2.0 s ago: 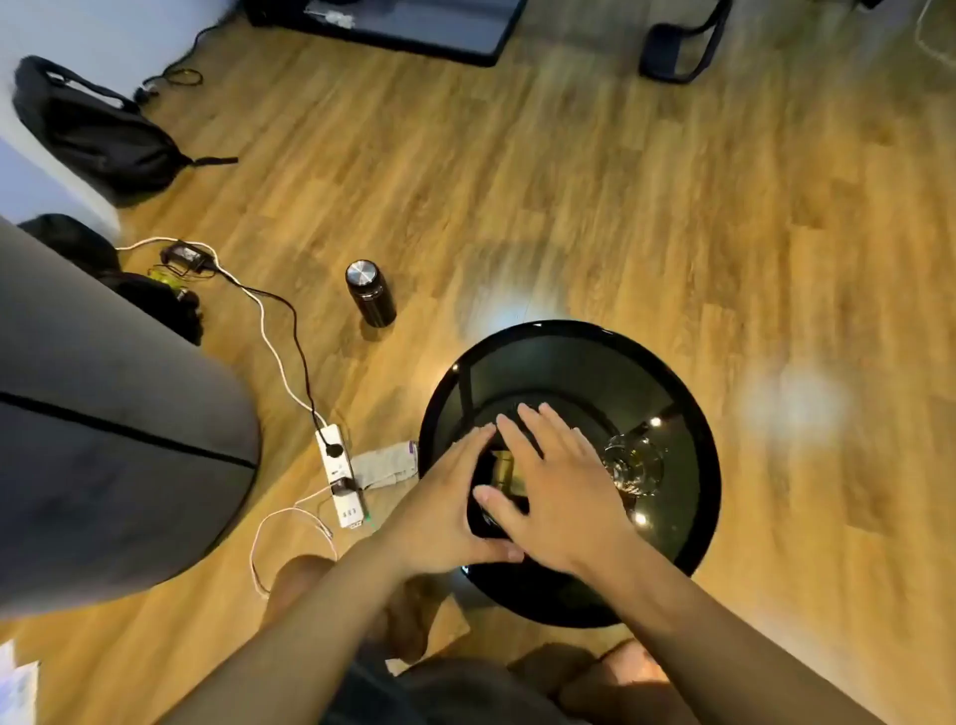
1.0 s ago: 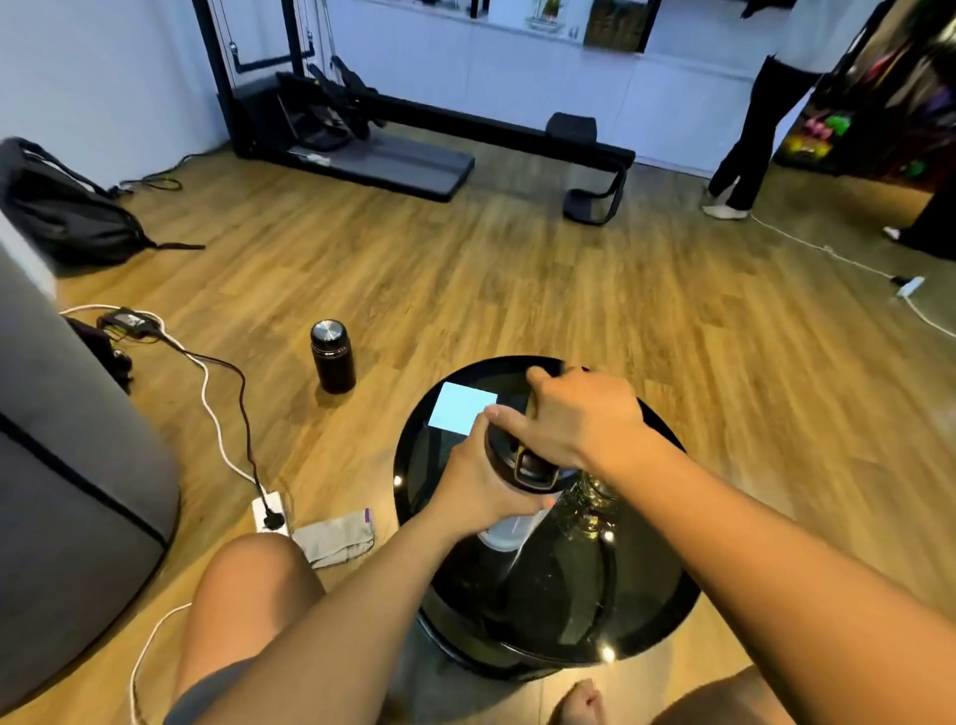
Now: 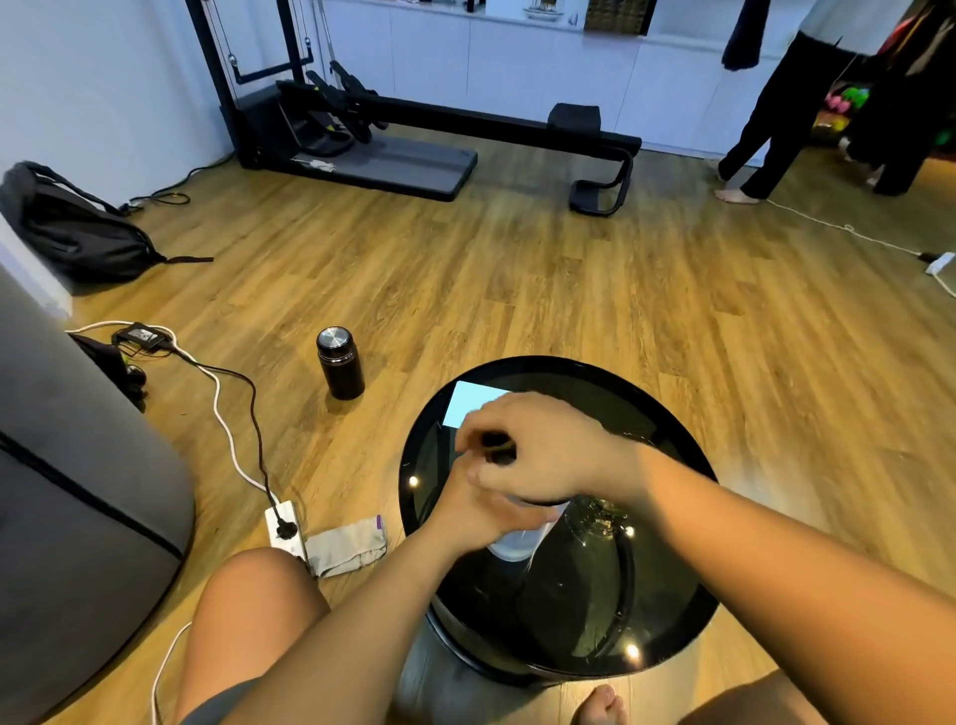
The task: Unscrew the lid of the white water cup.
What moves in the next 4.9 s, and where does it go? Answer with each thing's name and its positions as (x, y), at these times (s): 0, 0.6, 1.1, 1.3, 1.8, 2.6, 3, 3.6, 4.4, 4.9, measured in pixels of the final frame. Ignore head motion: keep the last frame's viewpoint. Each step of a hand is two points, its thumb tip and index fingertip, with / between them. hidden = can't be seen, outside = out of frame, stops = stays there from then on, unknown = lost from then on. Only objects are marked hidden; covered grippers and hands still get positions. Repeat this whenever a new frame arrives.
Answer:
left hand: (551, 515)/(531, 450) (555, 512)/(517, 434) (550, 513)/(518, 437) (554, 515)/(520, 437) (551, 514)/(515, 431) (554, 513)/(522, 436) (547, 515)/(524, 444) (552, 514)/(518, 429) (548, 516)/(524, 440) (563, 520)/(534, 443)
right hand: (468, 465)/(457, 446) (478, 413)/(491, 400) (472, 419)/(492, 402) (486, 439)/(497, 427) (488, 445)/(494, 414) (469, 420)/(492, 394) (462, 452)/(466, 444) (476, 394)/(501, 378) (438, 450)/(460, 454) (453, 449)/(472, 448)

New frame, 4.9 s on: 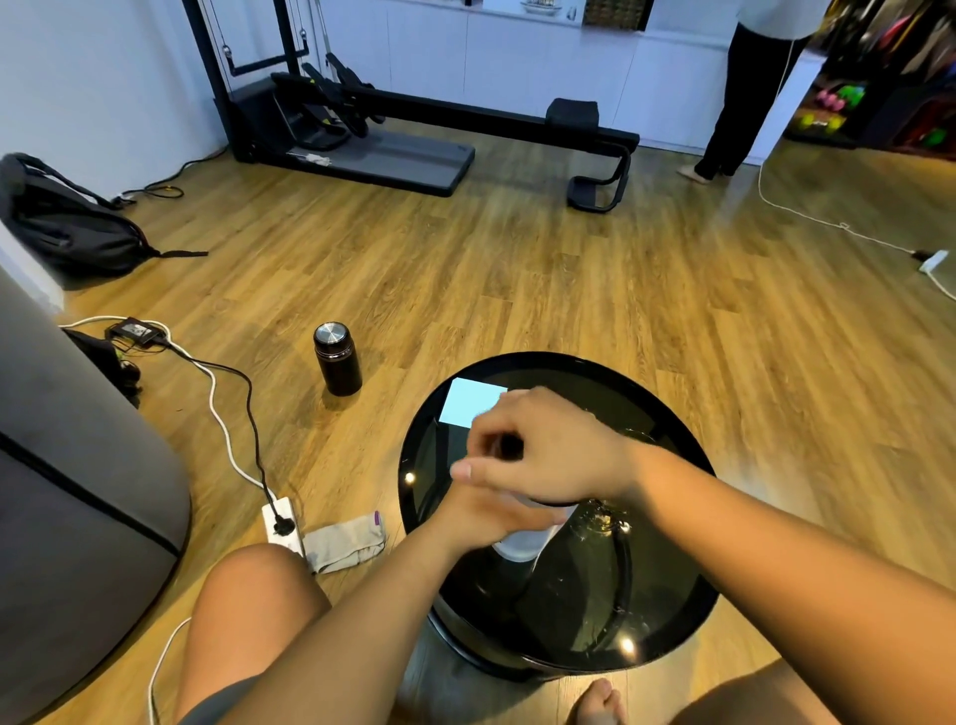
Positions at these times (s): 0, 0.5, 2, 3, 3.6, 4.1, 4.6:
black shaker lid with gold cap: (539, 457) (544, 458) (553, 457) stops
right hand: (458, 444)/(475, 444) (473, 410)/(486, 412) (488, 406)/(526, 410) (485, 422)/(506, 420) (497, 394)/(526, 410) (519, 390)/(549, 405) (517, 400)/(544, 399)

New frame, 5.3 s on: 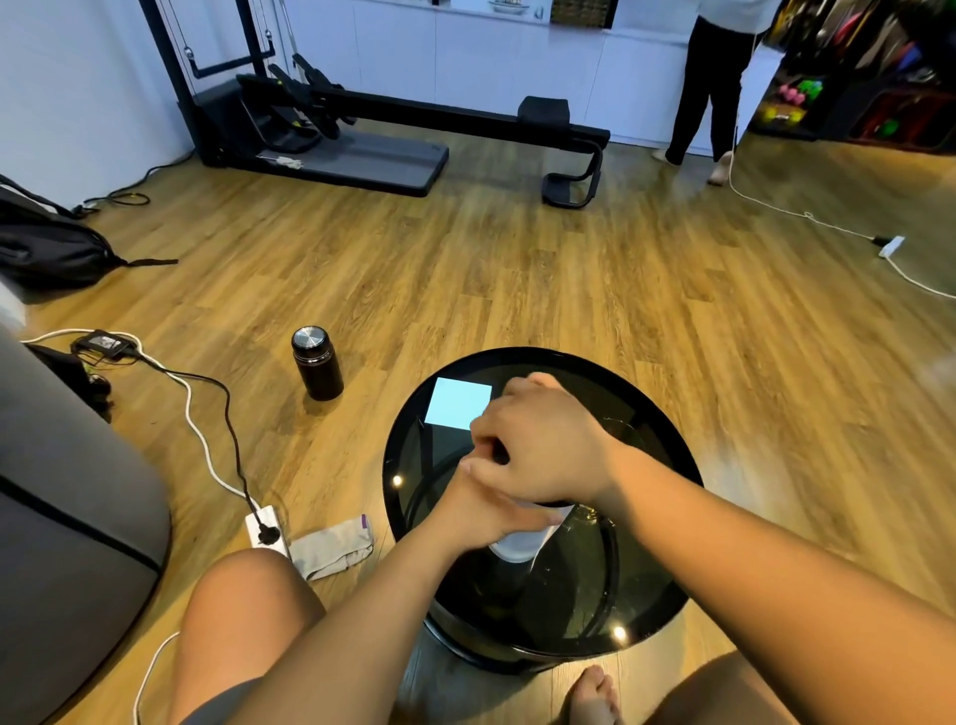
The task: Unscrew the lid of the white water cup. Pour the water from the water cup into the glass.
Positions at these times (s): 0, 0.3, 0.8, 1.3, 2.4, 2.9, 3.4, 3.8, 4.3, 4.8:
translucent white shaker cup: (520, 535) (520, 531) (520, 534) (521, 533) (523, 534) (524, 534) (523, 532) (523, 533) (538, 499) (558, 512)
black shaker lid with gold cap: (538, 457) (541, 455) (541, 459) (541, 458) (540, 456) (543, 455) (546, 455) (544, 450) (621, 421) (694, 538)
left hand: (560, 517)/(527, 454) (559, 514)/(525, 436) (565, 515)/(531, 439) (564, 515)/(531, 440) (549, 522)/(522, 449) (559, 518)/(529, 442) (558, 515)/(527, 438) (557, 517)/(528, 436) (571, 519)/(519, 431) (600, 519)/(539, 428)
right hand: (457, 460)/(490, 461) (482, 403)/(513, 403) (473, 421)/(500, 409) (467, 424)/(498, 439) (443, 442)/(474, 454) (457, 422)/(492, 429) (459, 428)/(476, 428) (481, 474)/(483, 455) (596, 444)/(612, 370) (732, 512)/(691, 507)

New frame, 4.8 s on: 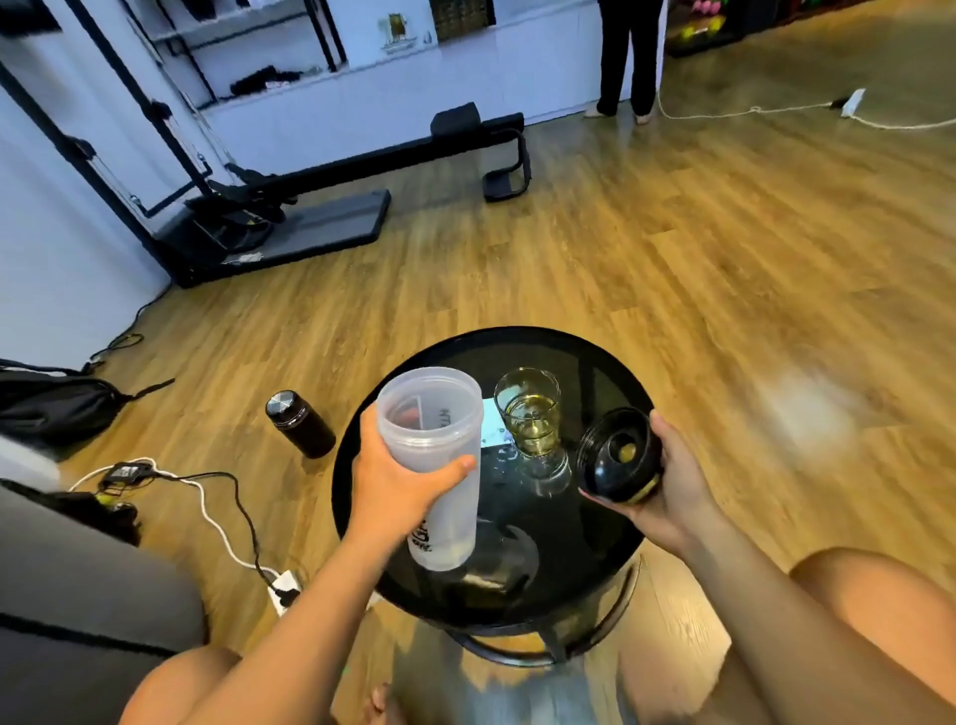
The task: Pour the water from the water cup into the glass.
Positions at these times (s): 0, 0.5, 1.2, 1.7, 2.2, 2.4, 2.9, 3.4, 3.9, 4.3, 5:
translucent white shaker cup: (438, 472) (430, 418) (430, 393) (426, 384) (424, 383) (422, 382) (420, 379) (417, 376) (419, 375) (418, 372) (417, 367)
black shaker lid with gold cap: (618, 456) (595, 438) (594, 449) (592, 448) (592, 448) (592, 448) (592, 448) (593, 447) (594, 447) (603, 439) (611, 432)
left hand: (475, 464)/(404, 398) (467, 442)/(447, 350) (471, 429)/(475, 341) (464, 421)/(473, 327) (462, 420)/(472, 326) (461, 421)/(470, 323) (459, 419)/(470, 325) (457, 417)/(469, 322) (460, 414)/(470, 321) stops
right hand: (644, 416)/(609, 426) (611, 402)/(590, 413) (605, 408)/(586, 420) (603, 405)/(586, 419) (602, 406)/(584, 420) (602, 405)/(586, 419) (601, 406)/(586, 417) (602, 405)/(585, 418) (603, 405)/(586, 419) (624, 398)/(597, 414) (635, 394)/(600, 407)

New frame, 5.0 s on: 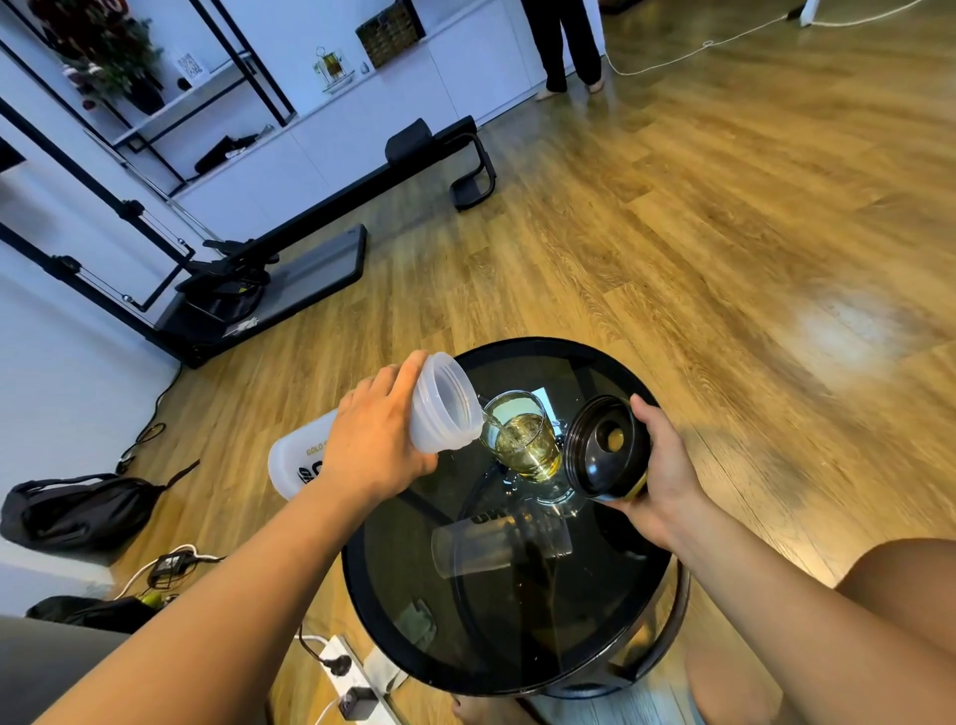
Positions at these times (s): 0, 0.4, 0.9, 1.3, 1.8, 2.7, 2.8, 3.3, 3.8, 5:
translucent white shaker cup: (379, 429) (379, 429) (379, 428) (379, 424) (376, 422) (374, 413) (373, 412) (372, 408) (370, 390) (401, 414)
left hand: (434, 459)/(423, 357) (434, 458)/(424, 359) (436, 457)/(427, 357) (435, 455)/(426, 352) (434, 453)/(425, 350) (433, 445)/(429, 342) (434, 444)/(430, 341) (434, 443)/(431, 341) (432, 438)/(448, 338) (450, 425)/(399, 348)
right hand: (620, 402)/(592, 418) (617, 403)/(590, 421) (617, 403)/(589, 420) (612, 403)/(586, 422) (610, 404)/(586, 422) (610, 403)/(584, 421) (611, 403)/(584, 421) (611, 403)/(585, 421) (609, 403)/(587, 421) (602, 418)/(605, 425)

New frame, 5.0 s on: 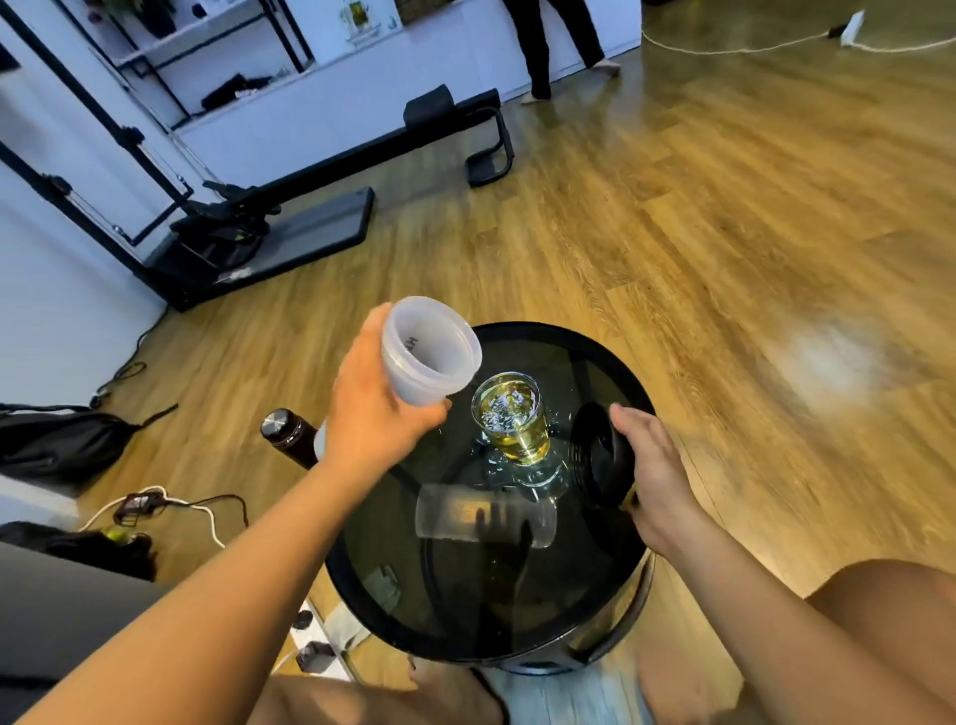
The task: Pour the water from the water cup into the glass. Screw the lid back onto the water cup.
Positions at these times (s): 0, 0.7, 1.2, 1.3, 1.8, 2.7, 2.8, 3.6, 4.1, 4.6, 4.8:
translucent white shaker cup: (400, 380) (360, 497) (364, 492) (365, 490) (350, 513) (361, 514) (369, 514) (356, 519) stops
black shaker lid with gold cap: (600, 454) (525, 549) (534, 510) (526, 513) (287, 457) (302, 453) (317, 465) (299, 469) (309, 466) (326, 465) (304, 468)
left hand: (447, 398)/(406, 313) (401, 496)/(313, 444) (408, 500)/(310, 447) (407, 501)/(310, 446) (401, 500)/(304, 446) (408, 496)/(314, 446) (405, 497)/(320, 447) (403, 499)/(299, 454) (405, 500)/(309, 451) stops
right hand: (599, 409)/(600, 417) (489, 601)/(501, 507) (504, 534)/(527, 463) (497, 551)/(514, 472) (266, 515)/(262, 404) (256, 502)/(269, 406) (240, 478)/(295, 389) (251, 505)/(277, 435) (239, 482)/(314, 424) (236, 452)/(320, 414) (275, 531)/(276, 441)

